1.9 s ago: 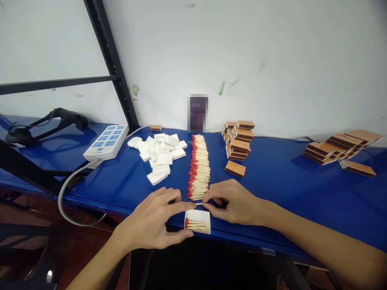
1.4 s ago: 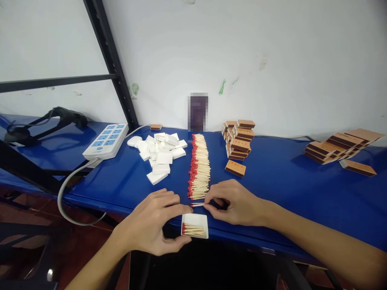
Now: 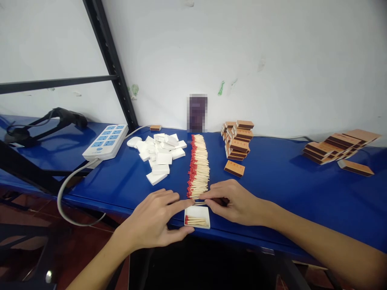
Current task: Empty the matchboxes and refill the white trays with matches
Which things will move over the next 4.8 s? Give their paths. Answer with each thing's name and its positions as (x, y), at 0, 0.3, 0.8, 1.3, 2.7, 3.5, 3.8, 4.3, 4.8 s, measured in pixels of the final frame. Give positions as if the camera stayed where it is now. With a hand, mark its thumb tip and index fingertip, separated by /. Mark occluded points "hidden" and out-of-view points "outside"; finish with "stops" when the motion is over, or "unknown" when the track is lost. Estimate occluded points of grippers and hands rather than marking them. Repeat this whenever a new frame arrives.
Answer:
white matchbox tray: (197, 217) (197, 215) (197, 214) (196, 216) (195, 214) (195, 213) (195, 214) (194, 214) (178, 203)
left hand: (190, 228)/(193, 203) (190, 226)/(193, 201) (190, 225)/(193, 201) (189, 226)/(193, 204) (188, 224)/(191, 199) (189, 225)/(193, 201) (189, 225)/(193, 203) (188, 227)/(193, 200) (173, 212)/(177, 200)
right hand: (207, 202)/(202, 208) (207, 202)/(205, 211) (207, 202)/(196, 202) (207, 203)/(196, 203) (208, 203)/(194, 198) (208, 205)/(196, 202) (207, 204)/(197, 201) (207, 203)/(197, 203) (208, 210)/(201, 209)

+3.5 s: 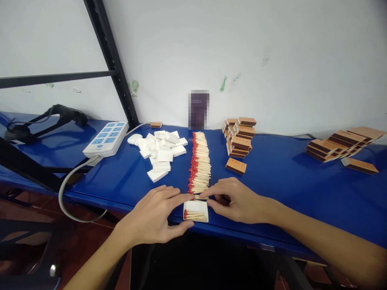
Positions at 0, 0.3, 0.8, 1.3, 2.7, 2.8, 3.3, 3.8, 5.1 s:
white matchbox tray: (196, 210) (196, 211) (195, 211) (179, 200) (174, 197) stops
left hand: (190, 222)/(194, 198) (190, 222)/(194, 200) (189, 223)/(195, 197) (174, 209)/(178, 197) (176, 204)/(177, 192) stops
right hand: (209, 202)/(197, 199) (208, 201)/(198, 198) (208, 200)/(198, 200) (209, 207)/(203, 206) (207, 209)/(198, 206) (207, 206)/(198, 204) (207, 205)/(202, 209) (207, 201)/(197, 200) (208, 201)/(201, 202)

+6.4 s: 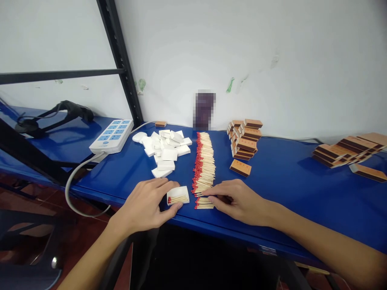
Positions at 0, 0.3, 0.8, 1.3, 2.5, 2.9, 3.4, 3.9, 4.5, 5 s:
white matchbox tray: (178, 196) (178, 195) (178, 195) (178, 196) (177, 196) (177, 200) (180, 205) (211, 218) (215, 216) (214, 214)
small bunch of red-tipped matches: (204, 203) (205, 204) (204, 204) (205, 205) (206, 205) (206, 205) (212, 206) (227, 203) (232, 194) (230, 194)
left hand: (180, 202)/(180, 191) (181, 202)/(180, 192) (181, 201)/(180, 191) (181, 201)/(180, 191) (181, 201)/(180, 190) (179, 207)/(179, 195) (181, 212)/(181, 199) (212, 232)/(202, 217) (215, 227)/(213, 211) (215, 225)/(211, 211)
right hand: (211, 198)/(200, 200) (211, 199)/(205, 202) (213, 202)/(205, 204) (214, 202)/(214, 210) (212, 209)/(204, 199) (212, 208)/(207, 205) (215, 205)/(217, 208) (233, 202)/(234, 209) (241, 201)/(243, 201) (239, 200)/(244, 199)

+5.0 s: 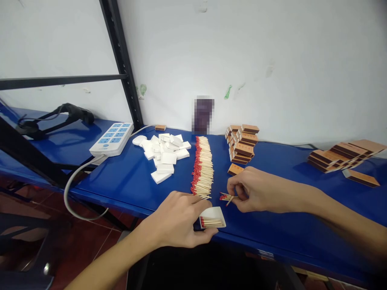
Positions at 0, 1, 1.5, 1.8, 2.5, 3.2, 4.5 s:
small bunch of red-tipped matches: (228, 197) (213, 215) hidden hidden hidden hidden hidden
left hand: (213, 229)/(209, 215) (214, 229)/(209, 213) (215, 231)/(210, 212) (215, 230)/(214, 208) (217, 230)/(207, 215) (216, 229)/(216, 214) (216, 229)/(217, 215)
right hand: (236, 204)/(241, 203) (226, 210)/(227, 213) (229, 210)/(227, 213) (231, 205)/(233, 210) (240, 213)/(250, 215) (223, 205)/(226, 205) (218, 198)/(223, 204)

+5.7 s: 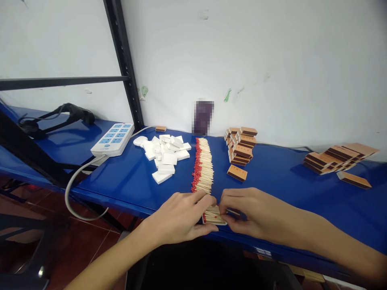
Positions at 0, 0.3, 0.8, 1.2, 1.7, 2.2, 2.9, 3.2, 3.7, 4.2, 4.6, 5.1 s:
white matchbox tray: (214, 215) (211, 215) (213, 215) (203, 215) (196, 216) stops
left hand: (215, 229)/(213, 208) (213, 226)/(211, 205) (215, 227)/(211, 206) (205, 226)/(200, 206) (197, 231)/(195, 209) (197, 234)/(192, 201) (196, 235)/(198, 204) (196, 234)/(197, 206) (194, 231)/(198, 197) (196, 232)/(198, 199) (197, 232)/(199, 202) (195, 232)/(198, 199)
right hand: (231, 216)/(231, 222) (215, 221)/(217, 226) (215, 214)/(217, 221) (222, 197)/(217, 199) (214, 196)/(210, 198) (210, 198)/(207, 200) (211, 198)/(204, 201) (211, 200)/(206, 205) (211, 201)/(203, 204) (210, 198)/(203, 201) (211, 201)/(204, 205) (211, 201)/(200, 202)

